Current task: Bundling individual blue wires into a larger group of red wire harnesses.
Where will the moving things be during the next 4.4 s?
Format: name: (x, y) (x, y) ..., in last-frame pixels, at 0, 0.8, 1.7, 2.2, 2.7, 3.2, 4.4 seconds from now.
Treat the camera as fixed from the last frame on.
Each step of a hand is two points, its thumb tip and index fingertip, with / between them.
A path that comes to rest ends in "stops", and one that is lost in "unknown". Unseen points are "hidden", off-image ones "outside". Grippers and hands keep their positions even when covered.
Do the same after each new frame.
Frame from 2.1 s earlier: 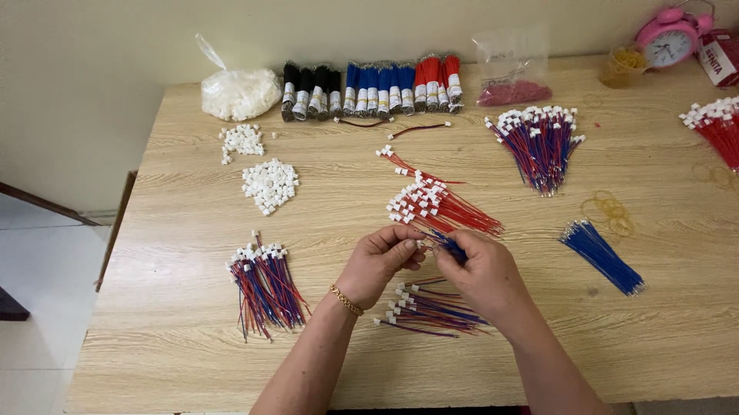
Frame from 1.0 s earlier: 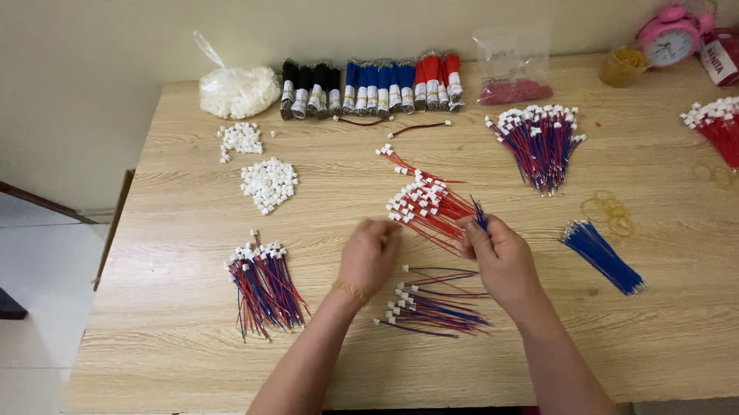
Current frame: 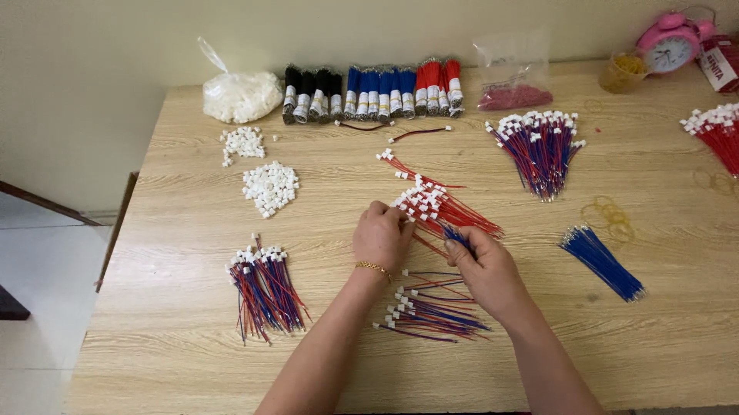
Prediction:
handful of blue wires: (457, 239) (452, 243) (456, 244) (458, 247) (457, 247) (450, 250) (474, 234)
red wire with white connector: (427, 243) (436, 249) (429, 246) (432, 248) (433, 248) (427, 252) (435, 276)
left hand: (411, 226)/(403, 221) (434, 243)/(435, 238) (418, 238)/(423, 234) (418, 239)/(423, 232) (418, 240)/(423, 234) (418, 247)/(422, 243) (400, 226)/(395, 221)
right hand: (450, 241)/(446, 245) (441, 247)/(439, 244) (437, 250)/(441, 243) (436, 252)/(438, 253) (436, 250)/(439, 256) (431, 253)/(436, 259) (458, 236)/(457, 234)

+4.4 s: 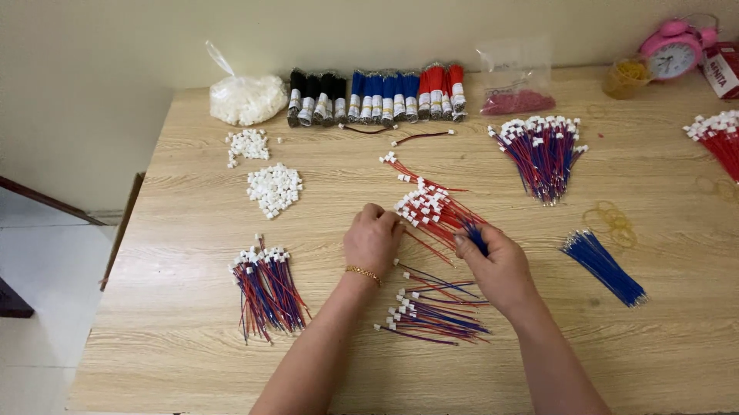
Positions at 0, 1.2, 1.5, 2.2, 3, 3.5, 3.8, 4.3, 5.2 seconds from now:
handful of blue wires: (475, 236) (460, 245) (457, 248) (455, 247) (473, 226) (453, 244) stops
red wire with white connector: (425, 244) (433, 246) (432, 248) (436, 249) (431, 269) (431, 269) (431, 269) (431, 269) hidden
red wire with white connector: hidden (406, 234) (406, 234) (406, 234) (406, 234) (412, 239) (422, 243) (429, 255) (435, 254)
left hand: (402, 228)/(397, 222) (420, 244)/(424, 233) (419, 244)/(424, 234) (424, 245)/(427, 238) (406, 263)/(409, 252) (397, 233)/(395, 225) (416, 243)/(415, 232) (423, 246)/(425, 244) (427, 246)/(430, 244)
right hand: (459, 238)/(458, 237) (445, 247)/(443, 245) (440, 249)/(445, 248) (441, 250)/(450, 248) (462, 230)/(460, 250) (442, 246)/(438, 247) (441, 248)/(438, 246) (441, 246)/(436, 247) (437, 243)/(435, 249)

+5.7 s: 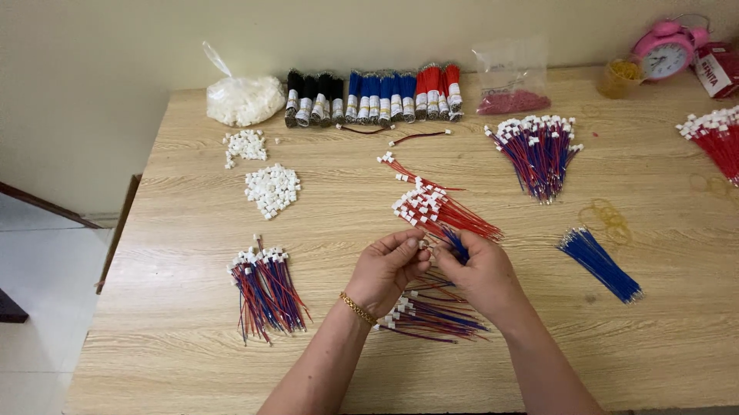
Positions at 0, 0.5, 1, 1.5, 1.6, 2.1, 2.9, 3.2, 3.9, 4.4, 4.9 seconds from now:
handful of blue wires: (456, 246) (455, 241) (447, 252) (476, 219) (470, 225) (464, 239) (455, 247) (456, 246) (448, 249) (460, 246) (458, 243)
red wire with white connector: hidden hidden hidden hidden (423, 229) (417, 232) (433, 248) stops
left hand: (415, 242)/(422, 236) (418, 240)/(423, 235) (423, 252)/(425, 247) (401, 227)/(399, 219) (400, 220)/(396, 211) (394, 230)/(390, 220) (427, 248)/(427, 242) (424, 243)/(426, 238) (424, 239)/(427, 235) (423, 242)/(428, 239) (417, 241)/(424, 234)
right hand: (432, 248)/(436, 251) (436, 249)/(442, 250) (434, 255)/(436, 256) (476, 226)/(466, 234) (470, 230)/(462, 240) (449, 240)/(446, 241) (437, 250)/(437, 249) (440, 243)/(435, 244) (438, 248)/(431, 247) (440, 247)/(438, 242) (437, 247)/(437, 247)

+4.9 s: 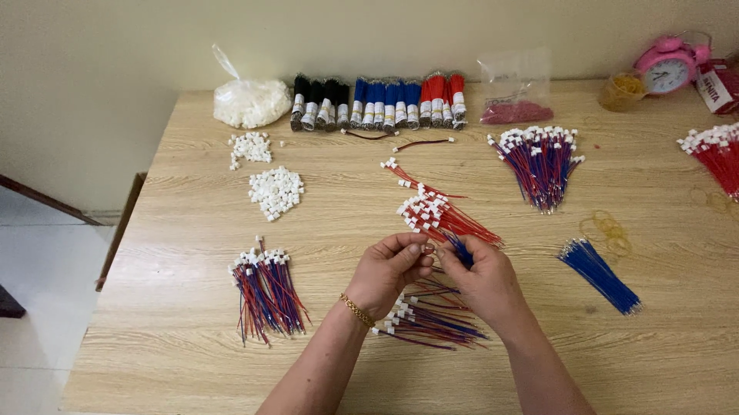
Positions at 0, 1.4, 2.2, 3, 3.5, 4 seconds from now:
handful of blue wires: (460, 250) (452, 260) (494, 228) (484, 235) (490, 236) (492, 239)
red wire with white connector: (434, 252) (433, 261) (455, 264) stops
left hand: (419, 247)/(426, 240) (427, 261)/(431, 255) (415, 233)/(419, 227) (439, 223)/(433, 224) (443, 216)/(436, 217) (447, 219)/(438, 213)
right hand: (439, 253)/(439, 253) (436, 263)/(438, 263) (492, 232)/(482, 234) (474, 236)/(469, 243) stops

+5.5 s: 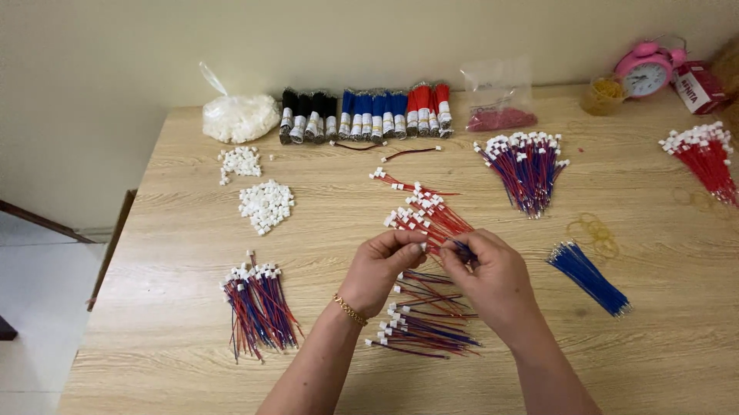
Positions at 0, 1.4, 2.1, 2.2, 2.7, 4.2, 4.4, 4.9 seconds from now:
handful of blue wires: (463, 250) (452, 261) (446, 257) (449, 259) (511, 229) (532, 270) (498, 280) (485, 260)
red wire with white connector: (432, 249) (428, 263) (425, 260) (424, 262) (433, 277) (437, 278) (452, 276) (463, 296)
left hand: (420, 247)/(425, 237) (424, 258)/(428, 250) (418, 257)/(422, 250) (417, 258)/(421, 251) (409, 273)/(414, 266) (418, 278)/(425, 267) (443, 281)/(451, 264) (449, 275)/(454, 274)
right hand: (444, 250)/(446, 248) (432, 264)/(435, 260) (439, 265)/(438, 258) (440, 262)/(437, 255) (500, 219)/(484, 221) (503, 277)/(513, 265) (477, 287)/(480, 265) (458, 269)/(455, 258)

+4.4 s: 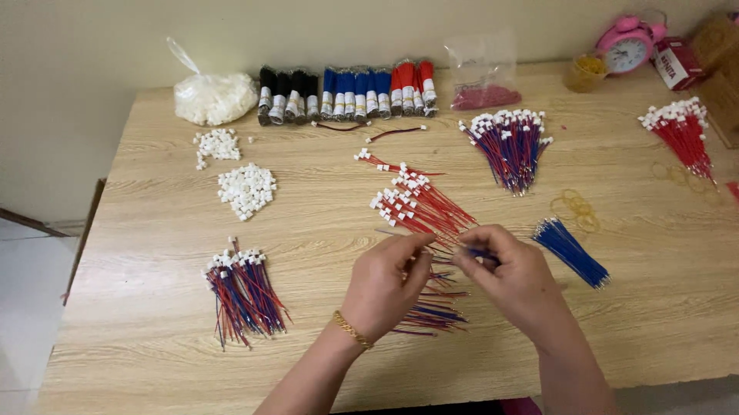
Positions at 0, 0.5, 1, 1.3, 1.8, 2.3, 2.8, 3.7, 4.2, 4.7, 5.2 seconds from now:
handful of blue wires: (482, 255) (469, 235) (469, 227) (443, 242) (441, 246) (437, 248) (434, 249) (423, 249) (455, 217) (443, 227) (499, 241)
red wire with white connector: (436, 252) (447, 271) (421, 247) (413, 245) (415, 248) (414, 248) (412, 251) (404, 254) (420, 253) stops
left hand: (427, 257)/(435, 240) (433, 252)/(438, 250) (403, 238)/(410, 232) (400, 238)/(408, 231) (404, 243)/(410, 234) (402, 242)/(408, 234) (409, 246)/(412, 237) (398, 247)/(403, 240) (382, 245)/(383, 238) (403, 218)/(400, 212) (405, 214)/(398, 216)
right hand: (461, 262)/(464, 240) (442, 245)/(439, 234) (454, 230)/(448, 231) (428, 242)/(425, 244) (421, 246)/(427, 248) (421, 251)/(428, 250) (418, 254)/(425, 254) (410, 251)/(413, 253) (449, 226)/(446, 229) (448, 234)/(435, 231) (498, 242)/(491, 235)

